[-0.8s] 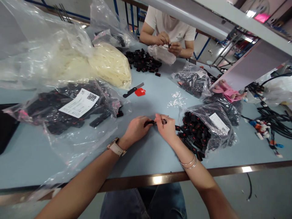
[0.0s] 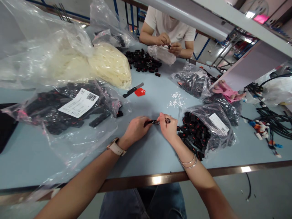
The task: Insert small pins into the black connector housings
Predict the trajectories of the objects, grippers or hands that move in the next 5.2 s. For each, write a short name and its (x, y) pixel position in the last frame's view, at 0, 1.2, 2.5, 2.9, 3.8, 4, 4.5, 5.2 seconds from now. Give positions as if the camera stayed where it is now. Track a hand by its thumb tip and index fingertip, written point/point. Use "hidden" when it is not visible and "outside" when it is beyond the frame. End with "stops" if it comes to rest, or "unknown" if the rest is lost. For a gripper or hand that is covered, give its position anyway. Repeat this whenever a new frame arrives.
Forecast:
small metal scissors: (162, 122) (163, 121) (170, 118) (181, 112) (162, 122) (173, 110) (170, 106) (170, 105)
left hand: (150, 124)/(150, 125) (150, 124)/(151, 124) (148, 121)/(149, 118) (126, 111)/(125, 106) (152, 127)/(154, 124) (149, 125)/(151, 122) stops
right hand: (161, 114)/(156, 122) (160, 114)/(157, 121) (171, 112)/(164, 118) (178, 110)/(177, 114) (154, 123)/(155, 116) (169, 110)/(167, 110) (169, 106)/(169, 108) (169, 106)/(168, 106)

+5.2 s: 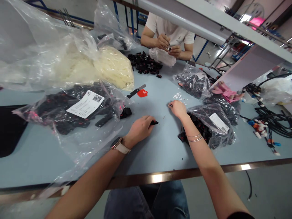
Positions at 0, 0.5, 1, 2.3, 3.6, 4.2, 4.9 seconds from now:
small metal scissors: (171, 105) (170, 104) (169, 104) (169, 104) (163, 116) (164, 120) (161, 122)
right hand: (170, 106)/(169, 107) (170, 105)/(169, 106) (171, 105)/(167, 106) (170, 105)/(169, 105) (161, 118)/(159, 119) (157, 120)/(155, 120) (154, 123)/(152, 122)

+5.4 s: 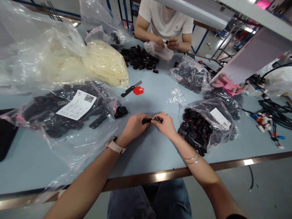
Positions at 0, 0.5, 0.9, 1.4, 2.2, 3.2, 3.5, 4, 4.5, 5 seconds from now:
small metal scissors: (158, 119) (155, 125) (156, 118) (160, 118) (155, 125) (163, 122) stops
right hand: (152, 122)/(151, 120) (154, 125)/(150, 122) (155, 117)/(151, 115) (154, 118)/(152, 117) (153, 125)/(149, 122) (162, 116)/(157, 120) (160, 116)/(155, 121) stops

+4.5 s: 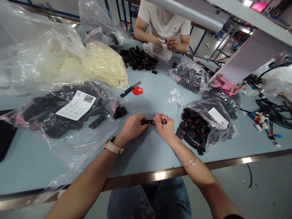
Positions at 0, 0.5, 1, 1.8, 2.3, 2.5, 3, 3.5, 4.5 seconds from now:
small metal scissors: (160, 122) (160, 121) (158, 120) (163, 120) (171, 116) (186, 110) (178, 131) (160, 123) (168, 102)
black connector housing: (146, 122) (146, 122) (146, 123) (146, 122) (124, 109) hidden hidden hidden hidden
black connector housing: hidden hidden hidden hidden hidden hidden (178, 135) (154, 128) (156, 126)
left hand: (148, 124)/(146, 125) (148, 124)/(146, 125) (147, 124)/(146, 125) (148, 124)/(147, 123) (125, 110)/(122, 105) (131, 111)/(128, 104) (145, 117)/(144, 116) (155, 129)/(155, 128) (154, 128)/(152, 128)
right hand: (157, 115)/(154, 122) (158, 115)/(155, 121) (153, 115)/(153, 121) (160, 113)/(156, 119) (171, 109)/(165, 115) (183, 104)/(177, 109) (181, 137)/(180, 135) (158, 126)/(156, 121) (170, 103)/(168, 104)

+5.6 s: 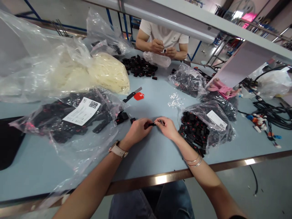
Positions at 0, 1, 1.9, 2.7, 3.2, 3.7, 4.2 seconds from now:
small metal scissors: (161, 122) (157, 125) (160, 124) (158, 125) (157, 128) (168, 124) (163, 124)
right hand: (156, 123)/(154, 123) (155, 125)/(151, 125) (157, 124)/(152, 122) (156, 126)/(152, 119) (156, 128)/(149, 119) (161, 120)/(156, 117) (161, 120)/(156, 121)

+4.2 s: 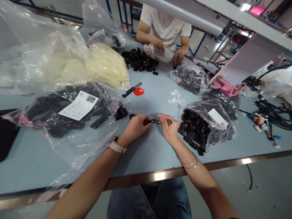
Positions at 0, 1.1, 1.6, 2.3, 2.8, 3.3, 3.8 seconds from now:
left hand: (150, 123)/(150, 124) (150, 123)/(148, 126) (150, 124)/(150, 125) (150, 124)/(150, 125) (149, 124)/(149, 125) (149, 127)/(152, 123) (126, 112)/(125, 114)
right hand: (162, 117)/(156, 118) (154, 118)/(152, 121) (159, 117)/(155, 120) (158, 118)/(154, 120) (155, 116)/(154, 120) (168, 114)/(161, 119) (169, 113)/(162, 118)

